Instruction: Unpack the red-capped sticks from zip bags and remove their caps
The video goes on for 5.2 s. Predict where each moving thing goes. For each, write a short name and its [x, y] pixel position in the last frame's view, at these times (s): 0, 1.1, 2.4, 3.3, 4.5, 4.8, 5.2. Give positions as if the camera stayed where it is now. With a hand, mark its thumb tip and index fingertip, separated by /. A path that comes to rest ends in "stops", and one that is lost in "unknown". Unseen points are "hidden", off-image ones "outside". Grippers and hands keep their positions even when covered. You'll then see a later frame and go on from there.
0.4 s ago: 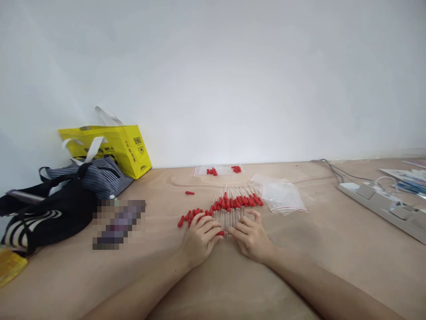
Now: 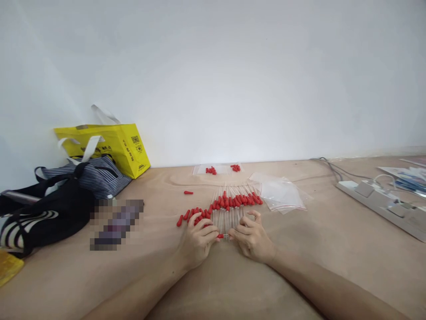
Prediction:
clear stick: [228, 236] [253, 217] hidden hidden hidden hidden hidden
red cap: [220, 236] [187, 202] [192, 204] stops
clear stick: hidden hidden [228, 225] [229, 236] [245, 219] hidden hidden
red cap: hidden hidden [216, 229] [223, 236] [183, 209] hidden hidden
left hand: [219, 236]/[219, 239] [195, 201]/[191, 204] [212, 232]/[212, 230] [220, 234]/[220, 238] [184, 202]/[184, 204] [219, 202]/[214, 201] [221, 199]/[215, 204]
right hand: [234, 234]/[231, 236] [258, 216]/[251, 215] [234, 230]/[228, 221] [236, 234]/[233, 236] [245, 220]/[239, 218] [250, 214]/[245, 217] [252, 210]/[250, 218]

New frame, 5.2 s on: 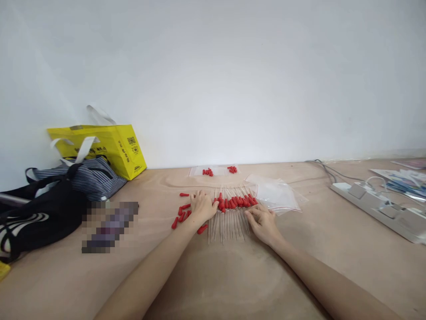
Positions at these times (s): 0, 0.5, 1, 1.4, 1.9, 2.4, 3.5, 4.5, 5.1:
clear stick: [215, 195] [211, 205] [230, 231] [228, 236] [230, 227] [242, 218] hidden hidden hidden
red cap: hidden [202, 215] [220, 233] [221, 236] [214, 230] [165, 213] hidden hidden hidden
left hand: [217, 201]/[211, 206] [200, 219]/[198, 222] [217, 236]/[219, 233] [218, 235]/[220, 239] [207, 228]/[211, 228] [175, 211]/[171, 212] [202, 210]/[199, 211] [208, 204]/[203, 210] [204, 198]/[203, 203]
right hand: [247, 212]/[246, 220] [241, 220]/[238, 207] [232, 230]/[224, 229] [231, 232]/[228, 235] [238, 227]/[232, 226] [245, 218]/[237, 216] [251, 215]/[247, 217] [242, 267]/[246, 239] [244, 224]/[249, 223]

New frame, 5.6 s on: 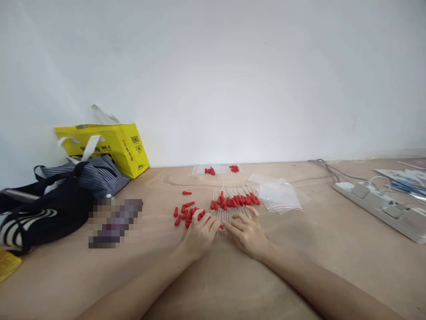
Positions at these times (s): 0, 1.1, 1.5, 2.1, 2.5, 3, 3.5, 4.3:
clear stick: [227, 227] [226, 238] [229, 211] [217, 219] [220, 227] hidden hidden hidden
red cap: [221, 227] [219, 237] [192, 217] [172, 212] [179, 213] hidden hidden hidden
clear stick: hidden hidden hidden hidden hidden [219, 192] [220, 191] [224, 230]
red cap: hidden hidden hidden hidden hidden [224, 192] [226, 190] [232, 229]
left hand: [219, 226]/[218, 228] [213, 235]/[215, 241] [196, 221]/[201, 215] [182, 210]/[177, 211] [177, 209]/[175, 210] [230, 239]/[225, 228] [217, 234]/[221, 228] [223, 229]/[225, 229]
right hand: [229, 229]/[224, 225] [231, 236]/[229, 238] [239, 223]/[228, 214] [219, 226]/[215, 227] [229, 211]/[227, 212] [219, 192]/[226, 194] [225, 190]/[228, 195] [236, 229]/[232, 228]

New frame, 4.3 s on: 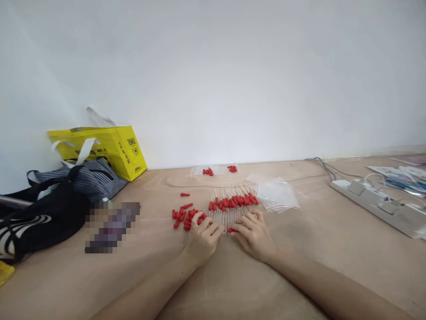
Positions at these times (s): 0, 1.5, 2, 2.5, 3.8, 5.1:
clear stick: [212, 195] [212, 195] [212, 196] [228, 225] [244, 220] hidden
red cap: [211, 206] [211, 207] [212, 215] [213, 225] [180, 209] hidden
left hand: [222, 230]/[224, 231] [214, 214]/[212, 211] [212, 202]/[209, 209] [211, 225]/[213, 227] [184, 211]/[186, 205] [204, 206]/[201, 208]
right hand: [235, 230]/[231, 229] [251, 207]/[253, 212] [253, 208]/[254, 212] [240, 223]/[237, 213] [249, 219]/[243, 216] [251, 210]/[249, 214]

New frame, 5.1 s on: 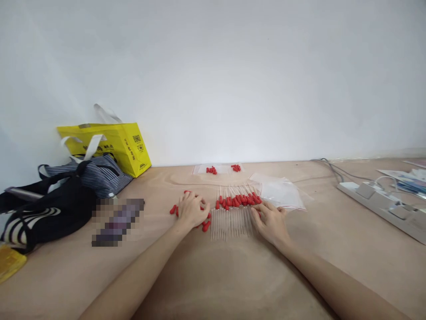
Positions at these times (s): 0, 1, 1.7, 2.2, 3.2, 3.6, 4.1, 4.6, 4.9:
clear stick: [218, 193] [229, 227] [225, 235] [230, 213] hidden hidden hidden hidden hidden
red cap: [218, 205] [218, 228] [219, 236] [190, 202] hidden hidden hidden hidden hidden
clear stick: hidden hidden hidden [222, 190] [223, 192] [225, 212] [225, 231] [228, 228] [240, 219]
red cap: hidden [221, 200] [221, 200] [221, 200] [212, 211] [208, 215] [218, 231] [208, 228] [186, 217]
left hand: [207, 203]/[204, 205] [216, 231]/[217, 231] [215, 233]/[218, 237] [192, 202]/[196, 197] [220, 194]/[215, 198] [207, 216]/[207, 219] [218, 230]/[218, 230] [208, 228]/[211, 232] [191, 218]/[192, 216]
right hand: [255, 210]/[252, 213] [237, 229]/[230, 224] [237, 234]/[233, 235] [241, 222]/[229, 213] [228, 220]/[226, 217] [241, 223]/[238, 210] [233, 231]/[227, 231] [237, 230]/[233, 232] [245, 222]/[235, 214]

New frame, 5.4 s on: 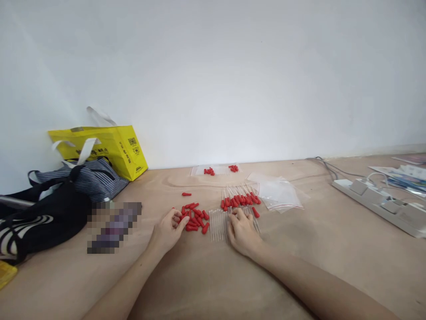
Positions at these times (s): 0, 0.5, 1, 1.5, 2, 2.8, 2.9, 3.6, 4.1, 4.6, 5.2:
clear stick: hidden hidden [244, 191] [222, 220] [219, 236] hidden hidden [212, 217] hidden hidden hidden
red cap: hidden hidden [244, 200] [231, 219] [226, 235] [258, 210] [263, 205] hidden hidden hidden hidden
clear stick: hidden hidden hidden hidden hidden [224, 193] [224, 193] [224, 193] [224, 193] [229, 208] [226, 237]
red cap: hidden hidden hidden hidden hidden [223, 204] [223, 204] [223, 204] [225, 201] [217, 215] [219, 237]
left hand: [187, 218]/[182, 220] [212, 210]/[211, 213] [214, 209]/[214, 211] [222, 219]/[223, 219] [214, 234]/[217, 236] [188, 212]/[192, 213] [186, 210]/[187, 209] [214, 216]/[212, 214] [230, 203]/[224, 207] [214, 217]/[213, 221] [218, 237]/[217, 239]
right hand: [233, 224]/[228, 223] [249, 209]/[248, 209] [243, 197]/[242, 198] [236, 221]/[232, 218] [230, 236]/[229, 237] [256, 212]/[253, 212] [261, 208]/[261, 211] [257, 206]/[258, 211] [258, 205]/[258, 210] [244, 218]/[240, 209] [233, 235]/[229, 236]

